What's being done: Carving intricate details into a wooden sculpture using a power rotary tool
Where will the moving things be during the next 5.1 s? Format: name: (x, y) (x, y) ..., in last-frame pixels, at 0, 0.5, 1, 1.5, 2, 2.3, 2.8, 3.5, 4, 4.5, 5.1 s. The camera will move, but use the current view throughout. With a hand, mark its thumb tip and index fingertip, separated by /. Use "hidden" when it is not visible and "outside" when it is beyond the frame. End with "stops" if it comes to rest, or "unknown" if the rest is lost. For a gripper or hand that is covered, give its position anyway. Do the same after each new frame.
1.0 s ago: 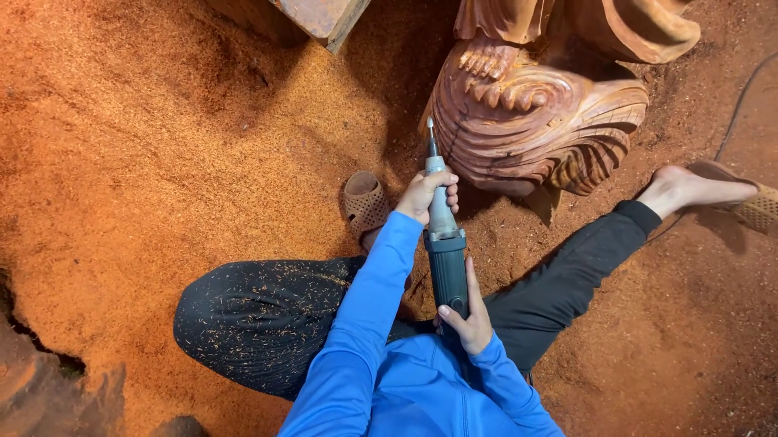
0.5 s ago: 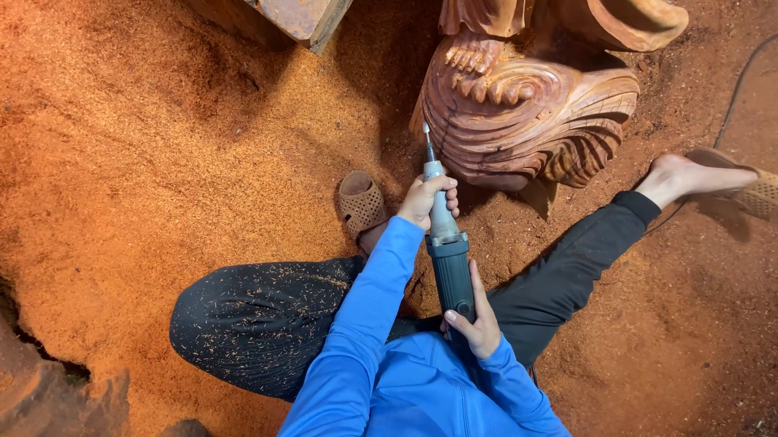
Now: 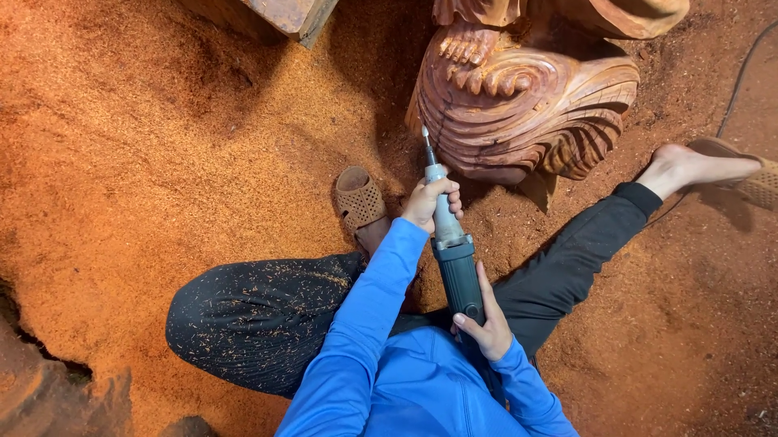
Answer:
teal and gray rotary tool: (452, 245) (456, 251) (460, 254) (465, 257) (471, 259) (475, 260) (479, 264) (476, 263) (463, 258) (479, 266) (483, 264)
left hand: (452, 186)/(448, 168) (454, 192)/(451, 170) (456, 196)/(453, 173) (460, 199)/(457, 176) (464, 201)/(462, 178) (467, 202)/(465, 180) (471, 205)/(471, 182) (465, 201)/(477, 182) (458, 197)/(462, 181) (469, 204)/(478, 183) (471, 204)/(483, 183)
right hand: (457, 319)/(479, 264) (461, 323)/(484, 267) (466, 327)/(488, 270) (473, 330)/(494, 272) (481, 333)/(500, 273) (485, 336)/(504, 276) (492, 339)/(510, 279) (489, 343)/(507, 283) (471, 335)/(493, 278) (493, 345)/(510, 285) (499, 342)/(515, 282)

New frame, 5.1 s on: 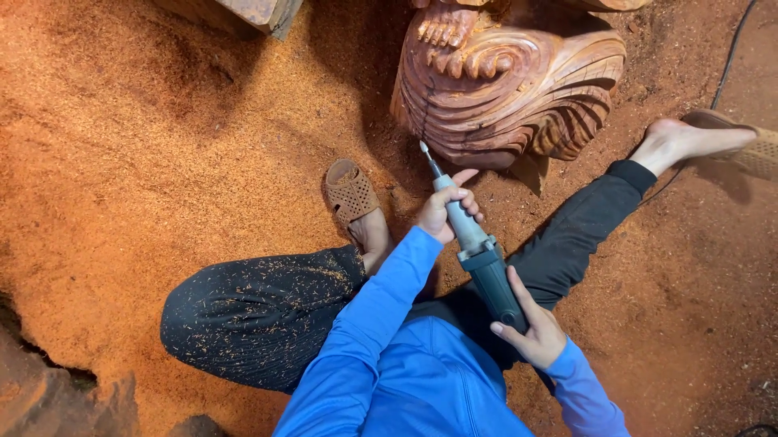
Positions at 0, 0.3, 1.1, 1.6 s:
teal and gray rotary tool: (478, 252) (475, 249) (489, 268) (498, 279)
left hand: (461, 193)/(475, 170) (459, 187)/(470, 172) (481, 209)/(482, 172) (505, 220)/(503, 179)
right hand: (498, 331)/(512, 269) (495, 326)/(508, 265) (499, 346)/(518, 287) (497, 351)/(520, 297)

